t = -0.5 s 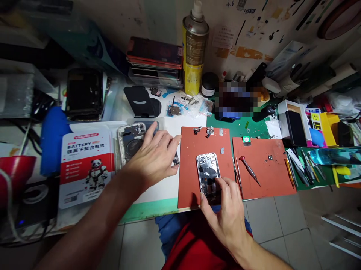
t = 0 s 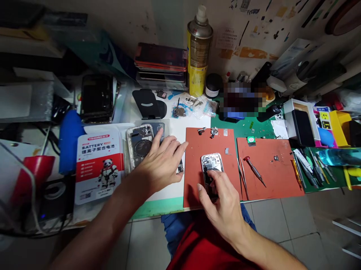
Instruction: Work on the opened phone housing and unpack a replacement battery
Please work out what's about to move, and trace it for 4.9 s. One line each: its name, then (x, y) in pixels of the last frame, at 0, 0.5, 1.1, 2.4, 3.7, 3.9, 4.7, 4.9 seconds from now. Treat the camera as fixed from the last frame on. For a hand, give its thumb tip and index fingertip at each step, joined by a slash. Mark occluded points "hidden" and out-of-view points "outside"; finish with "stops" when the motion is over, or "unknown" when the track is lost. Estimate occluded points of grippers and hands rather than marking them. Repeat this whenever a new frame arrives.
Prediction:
small phone logic board: (180, 167) (182, 169) (211, 156) (219, 190) (213, 172) (212, 172) stops
left hand: (179, 167)/(188, 145) (180, 164)/(188, 144) (179, 177)/(182, 154) (205, 168)/(207, 170) (197, 163)/(202, 161) (198, 163)/(203, 161) (198, 163)/(205, 161) (200, 160)/(206, 162)
right hand: (203, 185)/(205, 173) (186, 170)/(186, 166) (204, 167)/(206, 173) (215, 197)/(212, 204) (211, 179)/(210, 188) (210, 179)/(208, 187) (211, 178)/(212, 185) (212, 178)/(212, 185)

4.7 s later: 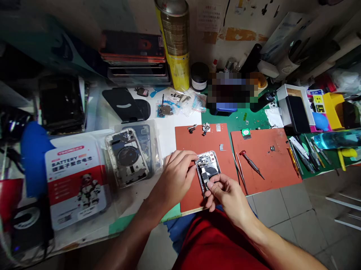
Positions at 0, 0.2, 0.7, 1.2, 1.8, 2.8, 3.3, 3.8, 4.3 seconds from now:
metal tweezers: (239, 172) (239, 172) (239, 172) (239, 172) (239, 172) (239, 172) (239, 172) (240, 169) (267, 181)
left hand: (191, 165)/(199, 162) (193, 161)/(200, 163) (196, 161)/(197, 164) (197, 158)/(196, 165) (200, 159)/(199, 170) (199, 180)/(207, 160) (200, 180)/(209, 161) (203, 183)/(212, 164) (204, 186)/(207, 156)
right hand: (206, 180)/(209, 185) (207, 181)/(209, 185) (209, 180)/(209, 186) (208, 178)/(208, 186) (206, 176)/(207, 184) (215, 186)/(212, 190) (213, 189)/(209, 190) (244, 183)/(243, 181) (275, 185)/(278, 186)

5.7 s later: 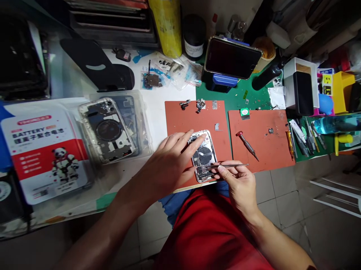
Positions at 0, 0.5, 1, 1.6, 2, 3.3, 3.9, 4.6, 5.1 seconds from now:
opened silver phone housing: (204, 156) (204, 156) (204, 156) (204, 156) (204, 156) (203, 160) (200, 177) (202, 179) (203, 179)
small phone logic board: (197, 156) (197, 156) (197, 156) (197, 156) (197, 156) (194, 156) (192, 169) stops
metal tweezers: (226, 166) (225, 165) (225, 169) (249, 161) (262, 144) (255, 145) stops
left hand: (193, 163)/(205, 137) (195, 163)/(208, 136) (194, 161)/(207, 135) (181, 155)/(194, 136) (183, 173)/(183, 160) (189, 180)/(184, 160) (197, 174)/(197, 161) (200, 176)/(199, 164) (200, 176)/(199, 164)
right hand: (219, 166)/(221, 166) (219, 165)/(220, 165) (219, 171)/(221, 171) (243, 166)/(238, 165) (259, 148)/(260, 147) (212, 162)/(215, 153) (203, 166)/(205, 153) (197, 163)/(199, 155) (198, 163)/(200, 155)

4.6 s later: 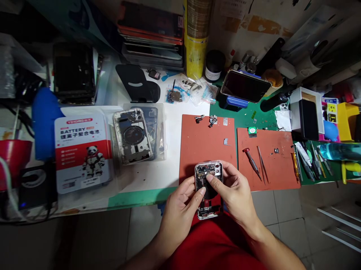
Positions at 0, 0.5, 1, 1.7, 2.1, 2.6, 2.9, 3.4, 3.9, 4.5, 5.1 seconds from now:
left hand: (208, 186)/(207, 175) (207, 187)/(207, 175) (207, 180)/(208, 172) (209, 176)/(209, 177) (210, 176)/(209, 177) (209, 177)/(209, 177) stops
right hand: (208, 174)/(209, 166) (209, 174)/(210, 166) (209, 173)/(212, 161) (211, 175)/(214, 161) stops

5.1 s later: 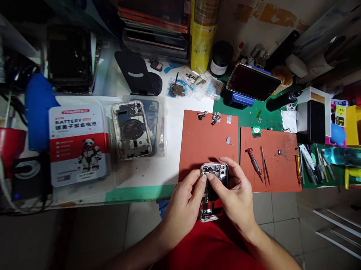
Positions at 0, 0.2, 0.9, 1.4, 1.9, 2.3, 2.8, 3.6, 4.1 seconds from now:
small phone logic board: (206, 187) (207, 187) (206, 184) (207, 182) (208, 179) stops
left hand: (208, 176)/(215, 172) (208, 175)/(214, 172) (205, 178)/(212, 170) (205, 182)/(209, 167) (208, 180)/(211, 165) (209, 178)/(212, 167) (212, 175)/(214, 170) stops
right hand: (210, 174)/(217, 159) (211, 174)/(219, 160) (220, 176)/(225, 157) (220, 182)/(220, 172) (219, 180)/(214, 179) (222, 175)/(217, 176) (221, 174)/(218, 174) (224, 175)/(222, 171) (224, 176)/(222, 171)

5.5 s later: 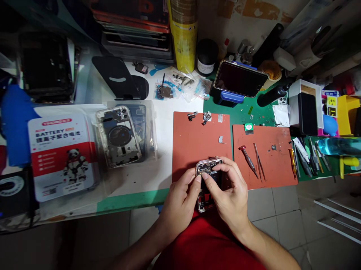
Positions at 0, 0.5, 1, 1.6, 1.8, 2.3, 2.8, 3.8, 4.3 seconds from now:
left hand: (201, 176)/(208, 171) (201, 177)/(208, 172) (203, 174)/(207, 166) (205, 178)/(209, 165) (204, 178)/(209, 165) (203, 173)/(206, 164) (204, 180)/(206, 160) (206, 184)/(206, 161) (207, 184)/(208, 159)
right hand: (208, 174)/(211, 170) (208, 175)/(212, 171) (210, 175)/(215, 166) (211, 174)/(205, 175) (212, 173)/(208, 173) (215, 178)/(222, 160) (210, 181)/(217, 165) (208, 183)/(217, 165) (208, 184)/(219, 165)

